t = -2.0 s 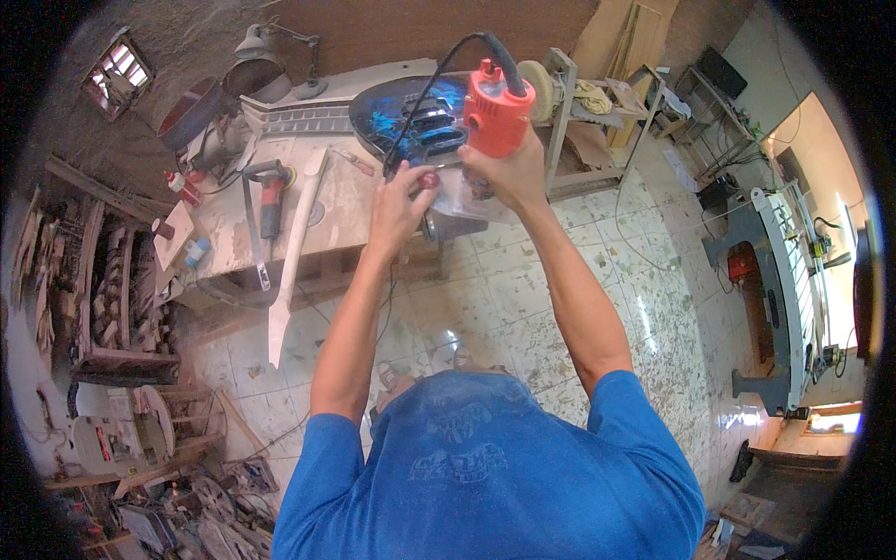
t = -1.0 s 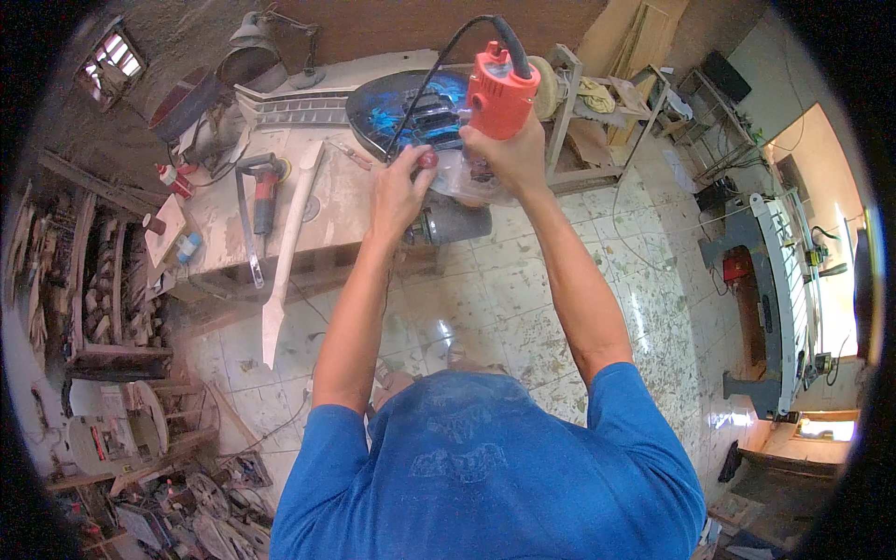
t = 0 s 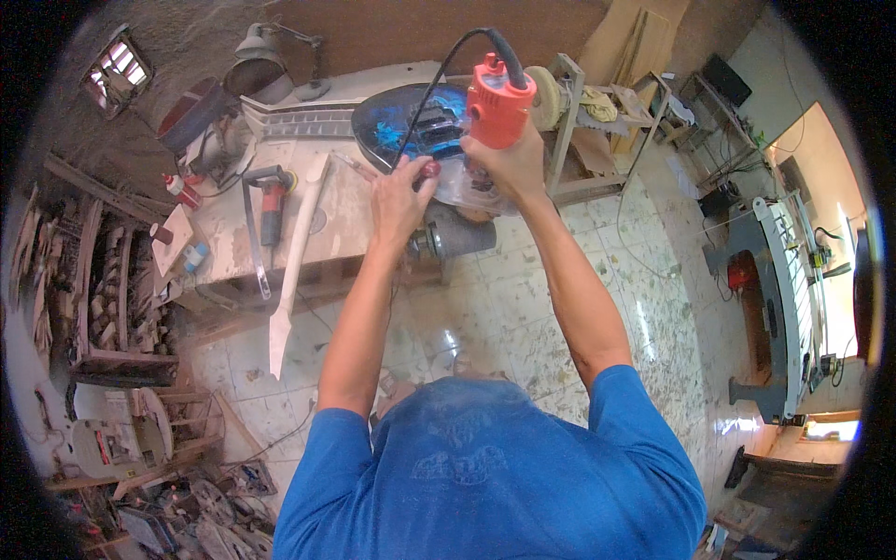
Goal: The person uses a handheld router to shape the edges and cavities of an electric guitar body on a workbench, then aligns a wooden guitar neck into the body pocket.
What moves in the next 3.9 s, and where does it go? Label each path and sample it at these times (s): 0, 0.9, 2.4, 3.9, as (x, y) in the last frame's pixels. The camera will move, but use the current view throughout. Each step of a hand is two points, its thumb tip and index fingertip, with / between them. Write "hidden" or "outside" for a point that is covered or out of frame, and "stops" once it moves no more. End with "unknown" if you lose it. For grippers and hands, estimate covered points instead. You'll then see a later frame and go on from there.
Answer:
orange handheld router: (496, 125) (497, 122) (492, 119) (453, 122)
left hand: (437, 177)/(429, 158) (438, 177)/(425, 156) (433, 172)/(423, 157) (403, 178)/(394, 160)
right hand: (466, 138)/(487, 109) (465, 135)/(487, 107) (461, 136)/(484, 103) (420, 143)/(453, 105)

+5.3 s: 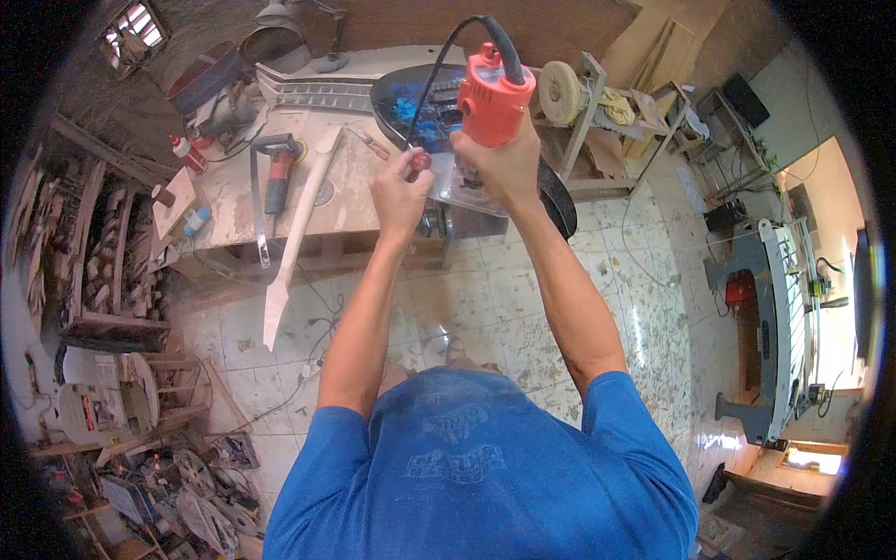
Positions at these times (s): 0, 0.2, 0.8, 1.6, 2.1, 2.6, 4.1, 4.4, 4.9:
orange handheld router: (490, 120) (491, 120) (492, 120) (491, 116) (487, 114) (484, 113) (479, 105) stops
right hand: (454, 133)/(488, 98) (454, 133)/(488, 97) (455, 132)/(488, 98) (453, 128)/(486, 94) (450, 125)/(484, 94) (449, 122)/(483, 93) (445, 118)/(482, 88) stops

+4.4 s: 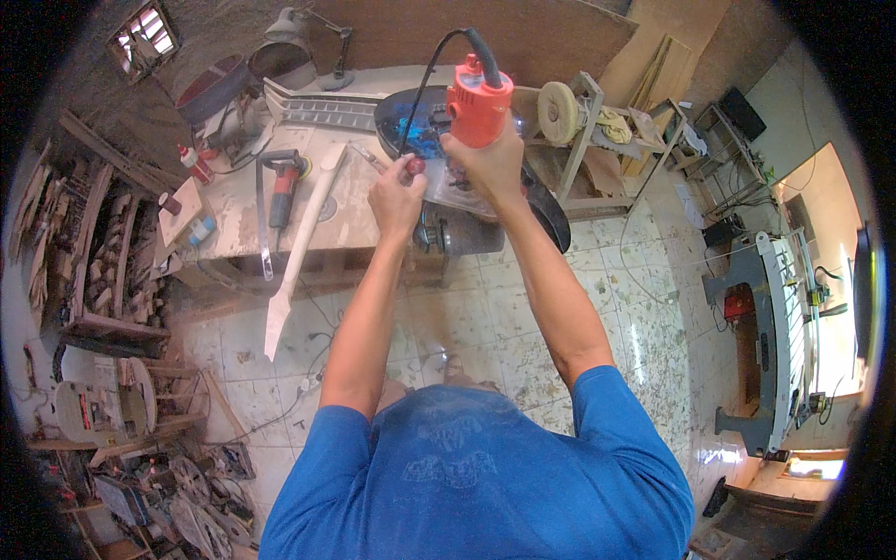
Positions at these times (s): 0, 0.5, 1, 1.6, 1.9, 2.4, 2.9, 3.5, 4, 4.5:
orange handheld router: (476, 125) (474, 124) (476, 125) (489, 142) (508, 91) (517, 103) (549, 130) (555, 152) (586, 160) (655, 198)
left hand: (419, 175)/(410, 157) (418, 174)/(410, 156) (421, 175)/(412, 158) (427, 190)/(420, 171) (410, 165)/(406, 140) (348, 71)/(360, 60) (434, 97)/(437, 76) (458, 149)/(484, 111) (494, 148)/(517, 113) (438, 212)/(456, 198)
right hand: (444, 136)/(475, 106) (443, 138)/(478, 108) (444, 141)/(480, 109) (454, 156)/(490, 120) (466, 116)/(502, 67) (517, 99)/(522, 59) (575, 120)/(576, 102) (569, 156)/(573, 118) (585, 175)/(596, 125) (640, 226)/(650, 166)

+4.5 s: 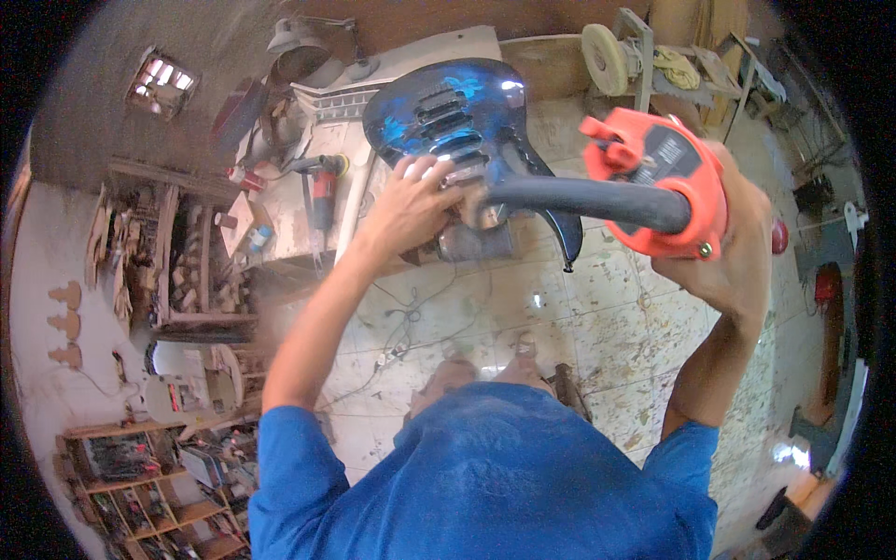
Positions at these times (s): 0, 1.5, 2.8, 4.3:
orange handheld router: (679, 193) (362, 347) (414, 221) (371, 200)
wooden guitar neck with blue vine inlay: (354, 203) (354, 203) (340, 239) (548, 319)
left hand: (440, 214)/(457, 195) (301, 335)/(302, 330) (354, 289)/(346, 286) (460, 158)/(475, 154)
right hand: (657, 238)/(666, 141) (349, 360)/(331, 342) (402, 211)/(405, 211) (513, 326)/(551, 281)

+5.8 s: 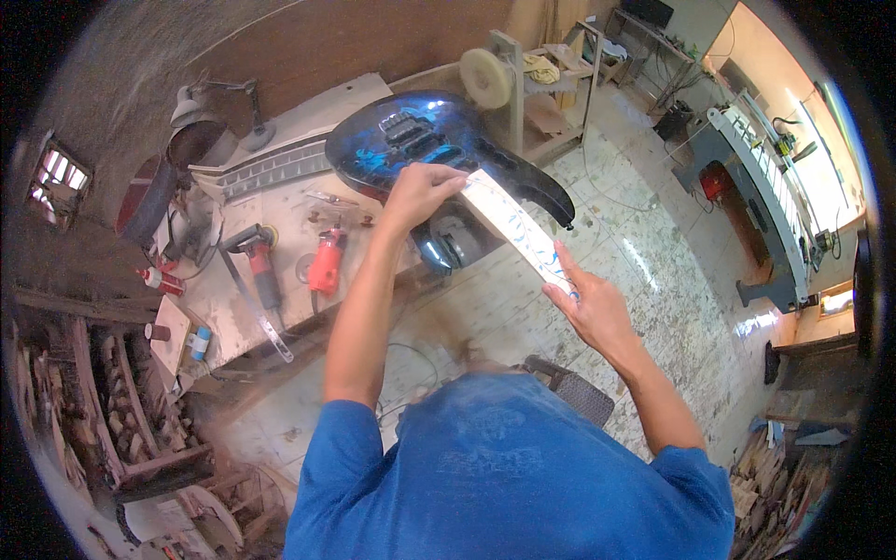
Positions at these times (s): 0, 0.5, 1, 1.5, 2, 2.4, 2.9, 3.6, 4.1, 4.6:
wooden guitar neck with blue vine inlay: (563, 283) (561, 282) (550, 288) (541, 283) (542, 285) (543, 287) (542, 288) (549, 283) (552, 267) (557, 267)
left hand: (463, 182)/(461, 175) (464, 185)/(462, 178) (462, 187)/(456, 180) (451, 196)/(442, 194) (451, 194)/(442, 195) (452, 192)/(443, 194) (452, 192)/(442, 194) (465, 192)/(453, 189) (474, 183)/(461, 182) (473, 185)/(461, 182)
right hand: (545, 290)/(558, 242) (545, 294)/(557, 242) (541, 307)/(554, 249) (545, 327)/(547, 260) (544, 325)/(545, 258) (543, 327)/(546, 259) (541, 326)/(548, 257) (544, 311)/(553, 245) (550, 298)/(558, 233) (554, 295)/(559, 231)

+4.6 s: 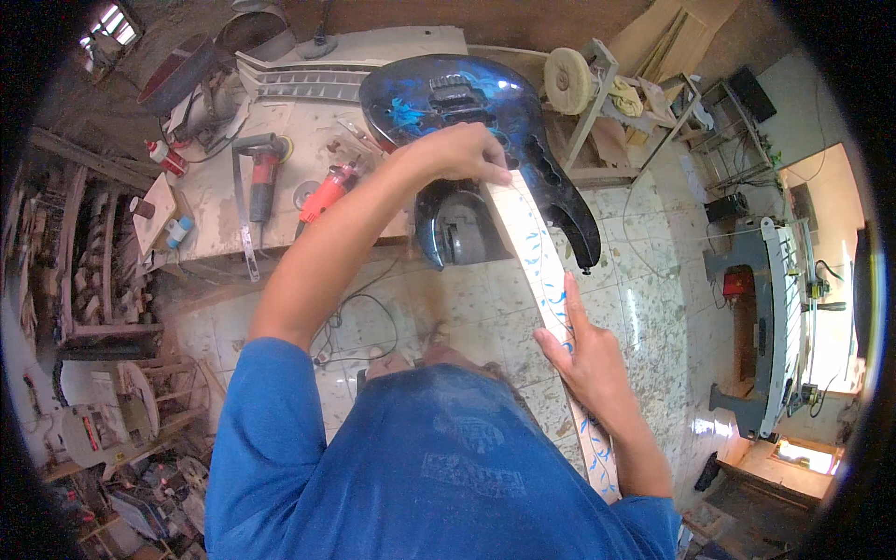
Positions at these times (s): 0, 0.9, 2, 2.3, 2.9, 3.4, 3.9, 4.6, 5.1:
wooden guitar neck with blue vine inlay: (554, 308) (558, 309) (611, 345) (606, 348) (565, 360) (496, 394) (299, 339) (337, 256) (305, 222)
left hand: (507, 183)/(496, 174) (503, 184)/(495, 174) (453, 212)/(465, 200) (433, 204)/(454, 178) (437, 201)/(451, 191) (325, 314)/(329, 310) (309, 339)/(337, 326) (262, 284)/(295, 274) (250, 347)/(261, 344)
right hand: (538, 337)/(574, 273) (539, 338)/(575, 270) (584, 364)/(630, 341) (584, 359)/(622, 343) (551, 364)/(578, 343) (476, 396)/(490, 361) (309, 371)/(301, 315) (350, 320)/(369, 308) (290, 236)/(321, 226)

